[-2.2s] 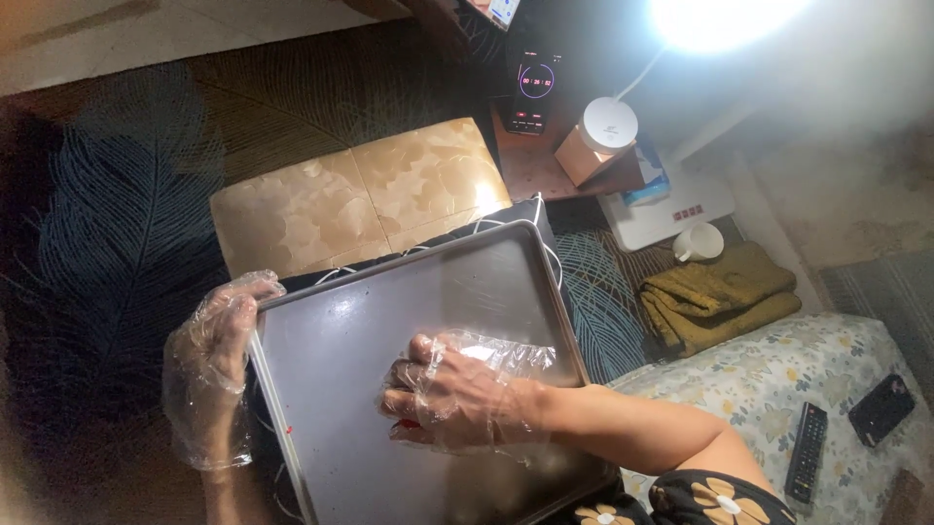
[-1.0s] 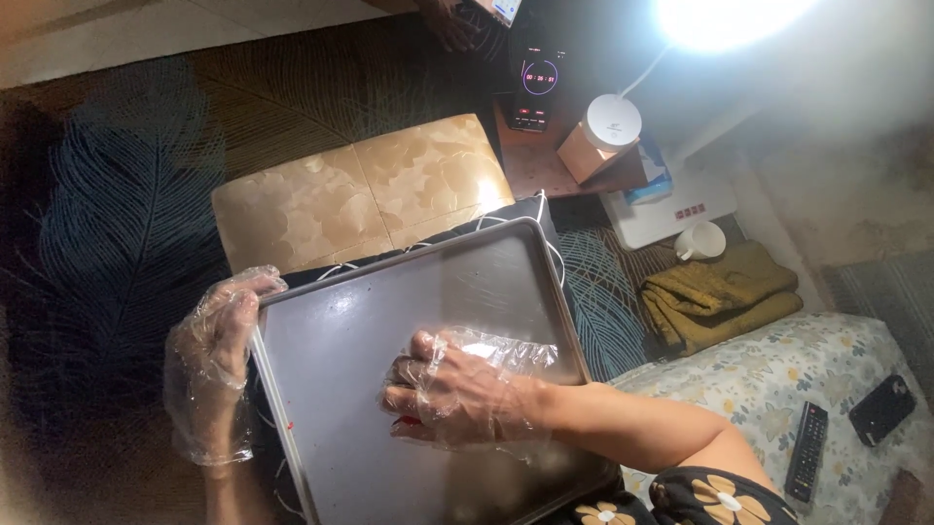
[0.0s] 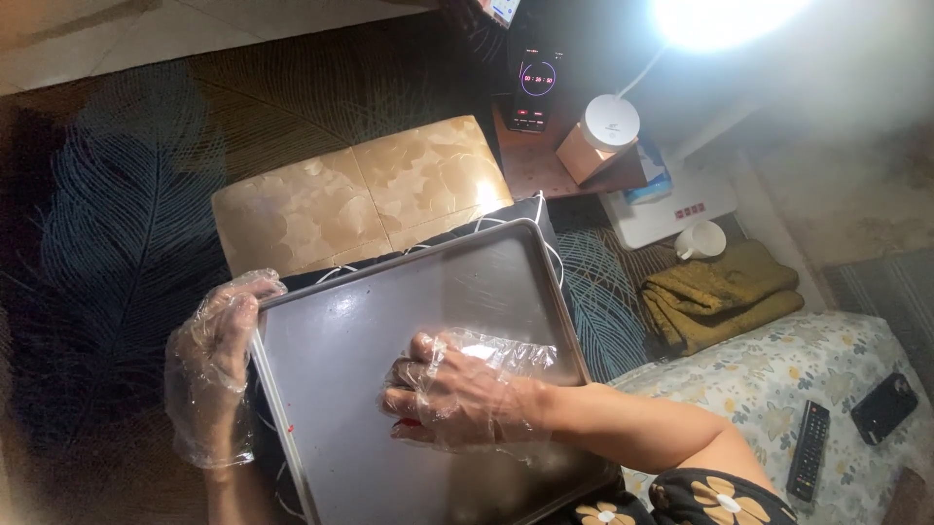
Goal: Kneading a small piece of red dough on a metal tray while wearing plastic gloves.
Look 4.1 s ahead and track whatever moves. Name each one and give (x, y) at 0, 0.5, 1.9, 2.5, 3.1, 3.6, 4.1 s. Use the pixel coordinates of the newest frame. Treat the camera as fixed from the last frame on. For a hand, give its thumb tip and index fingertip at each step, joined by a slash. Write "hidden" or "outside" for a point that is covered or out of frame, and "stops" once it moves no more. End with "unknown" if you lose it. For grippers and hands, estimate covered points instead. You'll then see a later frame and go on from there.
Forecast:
small piece of red dough: (410, 421) (410, 423) (408, 427) (416, 432) (425, 438) (416, 426) hidden
right hand: (406, 432)/(393, 399) (443, 398)/(379, 403) (408, 432)/(394, 400) (454, 393)/(386, 433) (412, 474)/(382, 424) (406, 406)/(398, 395) (392, 465)/(346, 424)

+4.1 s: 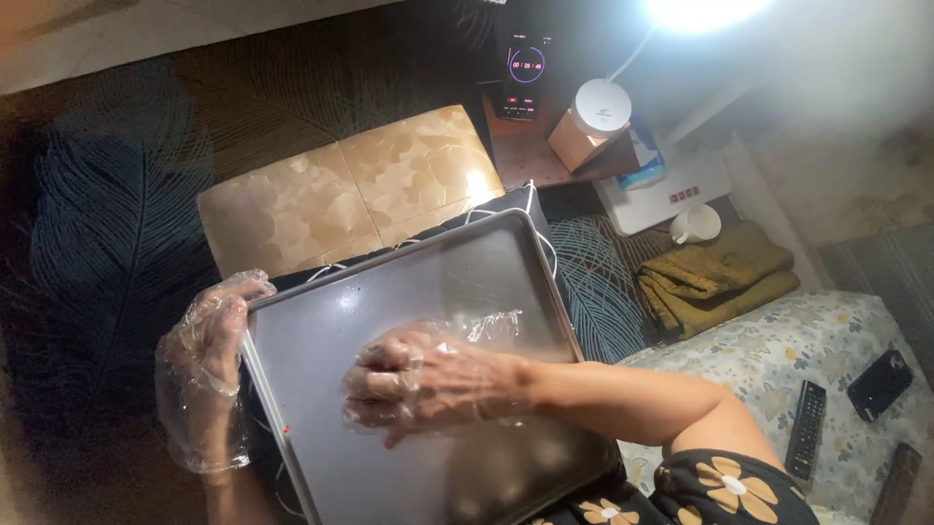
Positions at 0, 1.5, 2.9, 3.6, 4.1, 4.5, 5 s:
small piece of red dough: hidden hidden (422, 410) (416, 430) (412, 443) (408, 439) (403, 433)
right hand: (391, 455)/(343, 416) (425, 400)/(382, 419) (394, 423)/(390, 387) (377, 459)/(371, 425) (383, 469)/(404, 425) (411, 456)/(395, 444) (361, 463)/(388, 422)

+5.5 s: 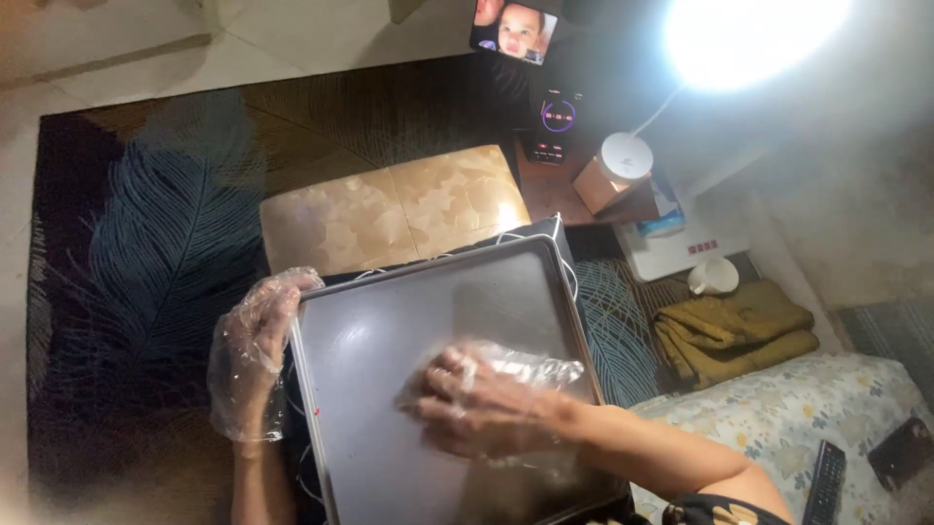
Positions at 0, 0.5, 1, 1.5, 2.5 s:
right hand: (447, 442)/(407, 404) (440, 446)/(410, 400) (406, 405)/(411, 389) (424, 465)/(430, 424) (410, 455)/(408, 401)

